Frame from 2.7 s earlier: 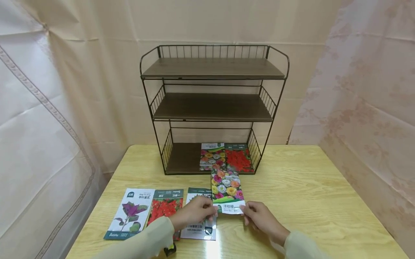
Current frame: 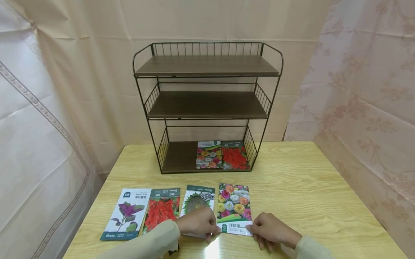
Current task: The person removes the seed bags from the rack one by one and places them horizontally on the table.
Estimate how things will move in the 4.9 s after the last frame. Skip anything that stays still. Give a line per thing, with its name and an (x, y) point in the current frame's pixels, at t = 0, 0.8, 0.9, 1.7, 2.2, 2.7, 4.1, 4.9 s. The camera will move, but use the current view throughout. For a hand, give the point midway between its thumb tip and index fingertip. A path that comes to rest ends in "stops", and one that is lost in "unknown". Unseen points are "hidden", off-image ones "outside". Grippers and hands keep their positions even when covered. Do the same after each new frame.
left hand: (218, 234) (208, 195) (207, 191) (195, 176) (191, 170) (192, 167) (199, 169) (197, 168)
right hand: (251, 233) (241, 202) (240, 200) (228, 184) (223, 175) (222, 170) (220, 170) (219, 167)

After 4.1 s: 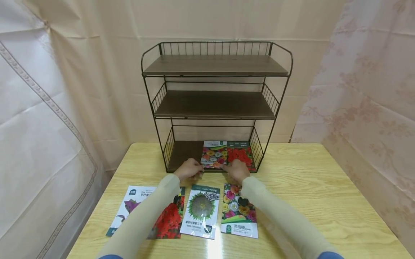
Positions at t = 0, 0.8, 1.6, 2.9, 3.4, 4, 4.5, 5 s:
multicolored flower seed bag: (215, 155) (214, 155) (214, 155) (217, 163) (220, 167) (224, 171) (227, 175) (231, 181)
left hand: (204, 169) (202, 168) (204, 168) (209, 180) (213, 186) (216, 192) (220, 196) (224, 203)
right hand: (226, 170) (224, 167) (226, 167) (233, 177) (238, 182) (242, 186) (246, 191) (251, 197)

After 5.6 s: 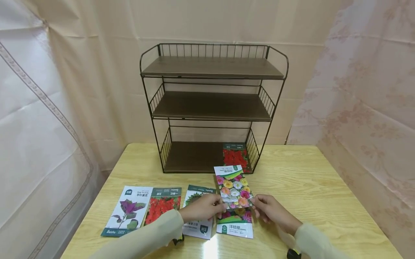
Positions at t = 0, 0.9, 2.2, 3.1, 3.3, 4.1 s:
multicolored flower seed bag: (233, 186) (245, 194) (261, 198) (270, 204) (270, 205) (271, 209)
left hand: (226, 209) (234, 215) (248, 221) (257, 225) (256, 225) (251, 219)
right hand: (253, 204) (263, 215) (280, 219) (289, 225) stops

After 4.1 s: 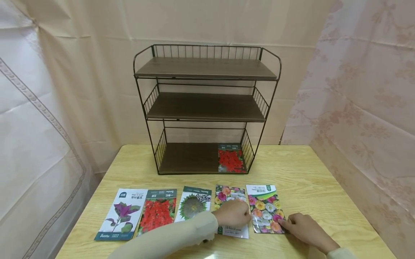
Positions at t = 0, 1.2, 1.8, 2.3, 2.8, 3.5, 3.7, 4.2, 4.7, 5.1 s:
red flower seed bag: (231, 158) (231, 158) (231, 158) (230, 159) (231, 160) (230, 163) (230, 163) (229, 165) (231, 170) (234, 175)
left hand: (246, 219) (229, 179) (221, 171) (219, 173) (219, 172) (220, 174) (220, 173) (222, 176) (225, 184) (230, 192)
right hand: (285, 226) (254, 178) (247, 174) (243, 172) (241, 172) (241, 173) (241, 174) (243, 175) (248, 181) (253, 186)

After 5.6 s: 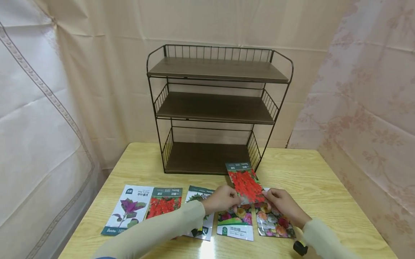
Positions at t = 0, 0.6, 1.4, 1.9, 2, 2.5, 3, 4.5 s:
red flower seed bag: (246, 183) (253, 190) (261, 197) (267, 198) (267, 198) (273, 197) (280, 195) (298, 195)
left hand: (242, 203) (250, 212) (256, 222) (262, 224) (263, 223) (267, 222) (273, 218) (291, 214)
right hand: (266, 197) (275, 204) (283, 212) (288, 214) (289, 214) (294, 214) (300, 213) (316, 213)

